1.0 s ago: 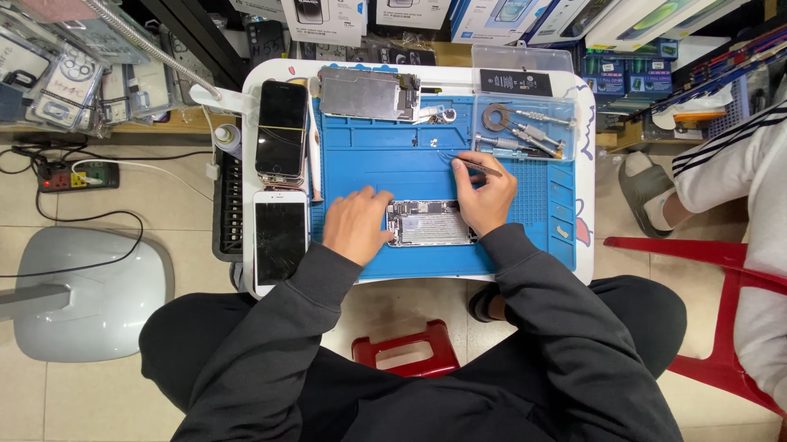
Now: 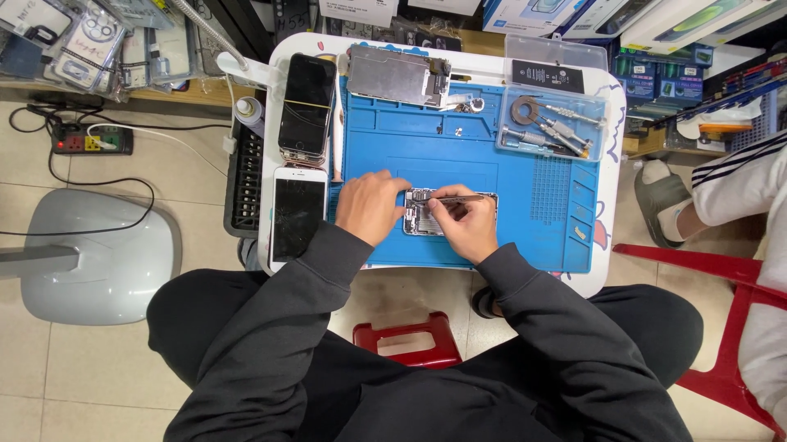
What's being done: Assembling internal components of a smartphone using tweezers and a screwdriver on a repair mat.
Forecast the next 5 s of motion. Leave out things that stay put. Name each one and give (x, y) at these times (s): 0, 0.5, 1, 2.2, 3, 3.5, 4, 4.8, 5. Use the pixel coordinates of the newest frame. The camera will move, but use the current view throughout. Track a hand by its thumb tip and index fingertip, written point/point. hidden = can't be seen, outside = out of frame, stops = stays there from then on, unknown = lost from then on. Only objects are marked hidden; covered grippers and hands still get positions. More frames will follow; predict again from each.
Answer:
curved metal tweezers: (454, 199) (454, 199) (456, 200) (504, 189) (514, 172) (489, 163) (496, 167) (522, 187) (516, 196)
tiny metal phone bracket: (440, 129) (440, 129) (440, 129) (440, 129) (440, 129) (440, 129) (447, 143) (457, 168) (448, 173)
left hand: (400, 211)/(405, 187) (402, 209)/(406, 187) (403, 201)/(408, 191) (446, 173)/(450, 161) (435, 169)/(439, 158) (421, 159)/(418, 140) (440, 132)/(435, 128) (450, 172)/(454, 158) (444, 175)/(448, 164)
right hand: (435, 200)/(433, 198) (433, 199)/(429, 197) (435, 200)/(431, 198) (475, 177)/(477, 177) (488, 160)/(487, 159) (468, 159)/(469, 156) (476, 159)/(477, 159) (492, 174)/(496, 172) (485, 183)/(490, 181)

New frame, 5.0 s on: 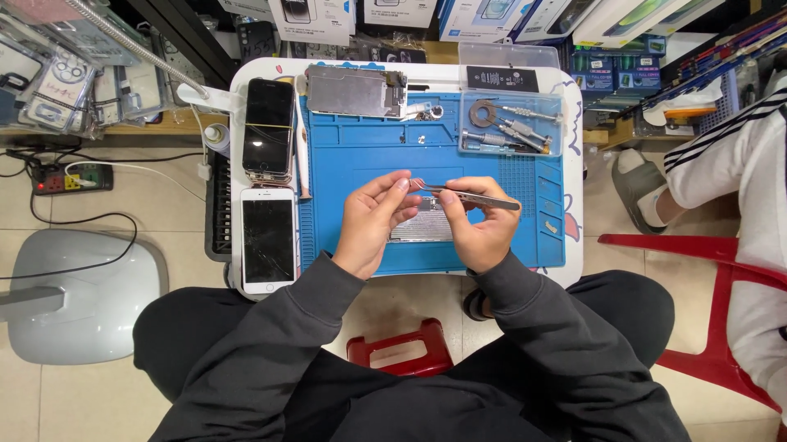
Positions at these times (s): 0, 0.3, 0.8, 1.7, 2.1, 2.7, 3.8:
curved metal tweezers: (473, 198) (461, 204) (472, 197) (480, 189) (488, 183) (493, 199) (480, 211)
tiny metal phone bracket: (409, 182) (405, 180) (418, 181) (421, 183) (438, 203) (422, 184) (427, 185)
left hand: (405, 184)/(410, 172) (401, 179)/(403, 168) (420, 189)/(422, 169) (421, 189)/(425, 172) (443, 214)/(440, 193) (431, 194)/(415, 189) (430, 187)/(429, 191)
right hand: (442, 187)/(448, 185) (432, 193)/(434, 191) (442, 183)/(440, 183) (450, 184)/(449, 184) (470, 185)/(465, 185) (469, 190)/(472, 189) (450, 191)/(448, 196)

